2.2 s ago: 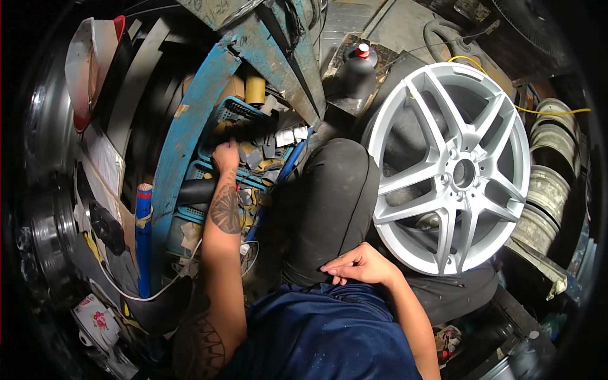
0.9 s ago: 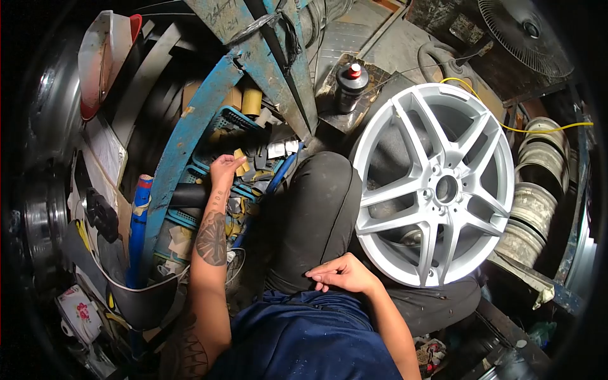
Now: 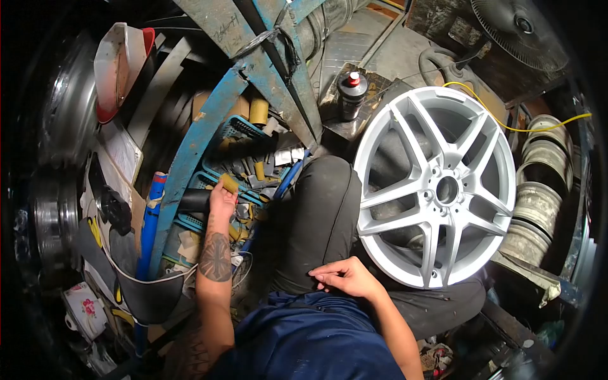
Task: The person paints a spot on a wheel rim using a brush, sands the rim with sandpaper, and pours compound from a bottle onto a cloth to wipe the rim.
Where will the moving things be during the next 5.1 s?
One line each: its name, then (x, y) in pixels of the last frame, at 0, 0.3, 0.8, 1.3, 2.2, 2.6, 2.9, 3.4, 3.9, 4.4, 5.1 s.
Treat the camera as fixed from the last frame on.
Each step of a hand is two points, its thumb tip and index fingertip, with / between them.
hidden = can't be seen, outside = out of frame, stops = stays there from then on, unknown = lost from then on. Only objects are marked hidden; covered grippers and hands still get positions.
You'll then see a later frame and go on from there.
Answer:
yellow-backed sandpaper piece: (229, 183) (261, 192) (367, 244) (392, 273) (452, 214) (460, 215) (458, 219) (464, 220) (461, 221) (463, 223) (461, 216)
left hand: (220, 179)/(225, 177) (247, 181)/(253, 173) (359, 231)/(361, 222) (394, 262)/(395, 257) (457, 201)/(461, 196) (465, 199)/(464, 197) (465, 202)/(463, 202) (471, 202)/(471, 202) (471, 203)/(469, 205) (475, 204)/(473, 204) (459, 207)/(462, 205)
right hand: (320, 277)/(312, 274) (333, 251)/(324, 239) (380, 237)/(381, 227) (401, 267)/(403, 254) (463, 201)/(458, 198) (473, 202)/(469, 199) (472, 206)/(469, 203) (478, 208)/(474, 205) (476, 211)/(473, 210) (478, 209)/(475, 208) (471, 208)/(467, 205)

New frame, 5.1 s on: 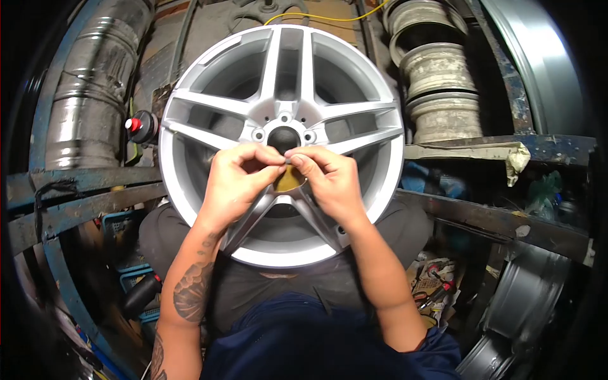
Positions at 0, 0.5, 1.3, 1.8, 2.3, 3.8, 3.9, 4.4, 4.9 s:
yellow-backed sandpaper piece: (289, 177) (289, 178) (287, 168) (306, 185) (303, 190) (286, 162) (280, 155) (296, 181) (327, 246)
left hand: (278, 169)/(279, 165) (287, 158)/(284, 161) (286, 155)/(282, 159) (302, 204)/(302, 160) (299, 213)/(305, 164) (281, 159)/(282, 153) (281, 156)/(277, 151) (300, 179)/(294, 171) (323, 244)/(323, 238)
right hand: (294, 158)/(291, 157) (300, 157)/(297, 153) (295, 157)/(292, 153) (307, 167)/(301, 170) (298, 184)/(289, 175) (289, 167)/(282, 160) (280, 170)/(282, 157) (301, 187)/(293, 178) (329, 249)/(332, 240)

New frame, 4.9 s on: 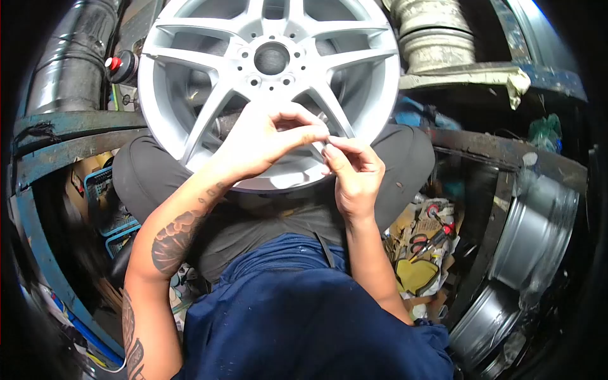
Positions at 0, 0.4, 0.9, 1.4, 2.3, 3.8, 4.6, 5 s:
yellow-backed sandpaper piece: (324, 144) (334, 153) (337, 165) (331, 158) (330, 159) (327, 158) (366, 138) (355, 136)
left hand: (320, 139)/(319, 135) (338, 140)/(336, 141) (256, 40)/(236, 9) (256, 39)/(242, 11) (257, 40)/(242, 12) (253, 41)/(240, 13) (260, 35)/(247, 8) (354, 124)/(342, 136)
right hand: (327, 151)/(330, 140) (338, 159)/(343, 146) (339, 168)/(342, 165) (334, 168)/(335, 161) (333, 163)/(334, 159) (334, 167)/(331, 156) (367, 150)/(370, 129) (353, 150)/(359, 137)

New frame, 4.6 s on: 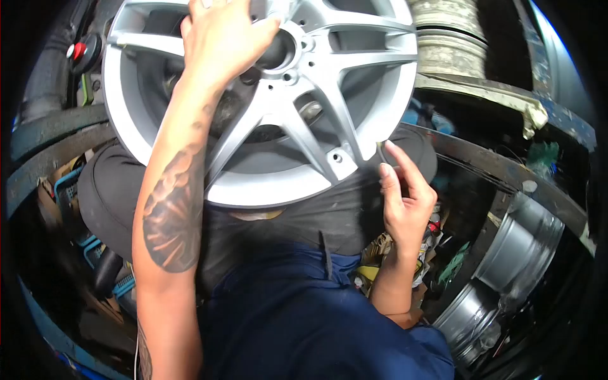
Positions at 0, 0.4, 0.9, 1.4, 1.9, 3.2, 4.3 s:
yellow-backed sandpaper piece: (384, 154) (382, 161) (406, 163) (399, 155) (403, 181) (335, 158) (330, 159)
left hand: (269, 12)/outside (384, 148)/(366, 158) (407, 165)/(409, 146) (399, 157)/(400, 144) (402, 185)/(402, 174) (261, 15)/outside (264, 16)/outside
right hand: (383, 168)/(390, 145) (377, 176)/(384, 161) (398, 168)/(395, 167) (393, 160)/(395, 160) (398, 183)/(399, 178) (338, 168)/(339, 165) (335, 168)/(339, 167)

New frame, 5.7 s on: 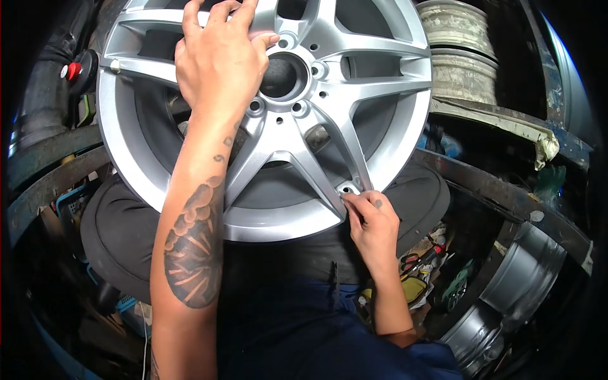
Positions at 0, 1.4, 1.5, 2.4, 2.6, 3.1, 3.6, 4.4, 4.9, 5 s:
yellow-backed sandpaper piece: (342, 197) (405, 222) (408, 225) (396, 195) (359, 170) (369, 147) (369, 148) (368, 156) (358, 145) (358, 146)
left hand: (260, 35)/outside (398, 230)/(394, 214) (401, 236)/(386, 215) (407, 179)/(400, 153) (367, 138)/(356, 132) (363, 104)/(361, 101) (360, 111)/(359, 109) (357, 119)/(354, 117) (357, 132)/(351, 111) (363, 136)/(352, 108)
right hand: (350, 206)/(350, 197) (411, 229)/(421, 229) (407, 234)/(415, 235) (416, 181)/(418, 156) (374, 153)/(358, 131) (388, 123)/(378, 112) (384, 123)/(370, 115) (388, 127)/(370, 122) (372, 118)/(362, 114) (375, 121)/(364, 118)

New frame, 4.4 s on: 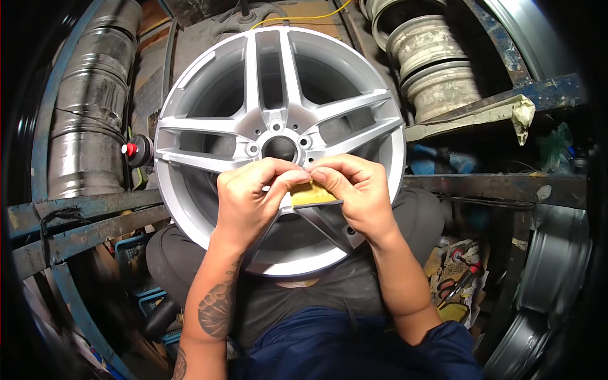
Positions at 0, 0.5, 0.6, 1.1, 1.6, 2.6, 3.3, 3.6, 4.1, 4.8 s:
yellow-backed sandpaper piece: (311, 192) (304, 187) (302, 187) (281, 166) (282, 163) (281, 198) (284, 180) (289, 180) (306, 186) (353, 241)
left hand: (297, 171)/(295, 171) (297, 179)/(290, 168) (299, 181)/(289, 167) (286, 169)/(278, 155) (289, 168)/(272, 150) (283, 197)/(290, 163) (287, 190)/(287, 138) (295, 185)/(293, 136) (301, 187)/(289, 144) (274, 133)/(243, 106)
right hand: (316, 171)/(308, 171) (311, 168)/(309, 166) (311, 169)/(308, 169) (306, 177)/(298, 162) (301, 177)/(304, 164) (294, 218)/(282, 177) (293, 193)/(296, 153) (292, 201)/(293, 176) (311, 193)/(313, 181) (359, 247)/(359, 238)

